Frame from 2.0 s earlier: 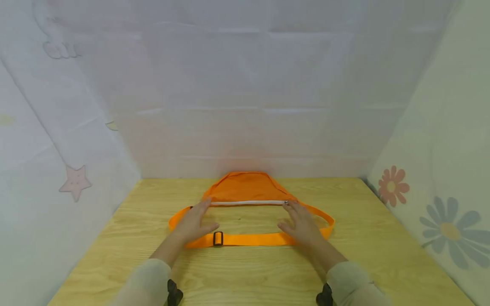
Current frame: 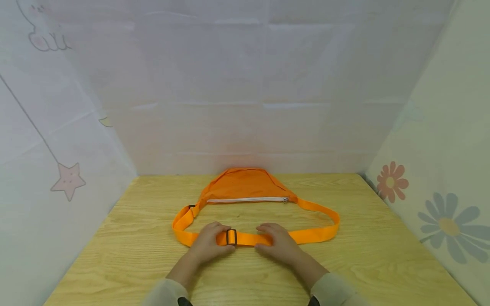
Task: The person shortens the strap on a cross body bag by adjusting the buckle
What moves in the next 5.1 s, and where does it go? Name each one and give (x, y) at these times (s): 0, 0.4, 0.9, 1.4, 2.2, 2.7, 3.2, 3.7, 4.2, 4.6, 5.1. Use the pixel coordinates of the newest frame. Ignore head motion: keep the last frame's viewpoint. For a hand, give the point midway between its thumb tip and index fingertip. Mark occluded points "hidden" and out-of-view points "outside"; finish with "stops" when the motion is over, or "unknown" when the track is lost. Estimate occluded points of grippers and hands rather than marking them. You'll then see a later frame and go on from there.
right hand: (260, 239) (251, 239) (250, 239) (252, 239) stops

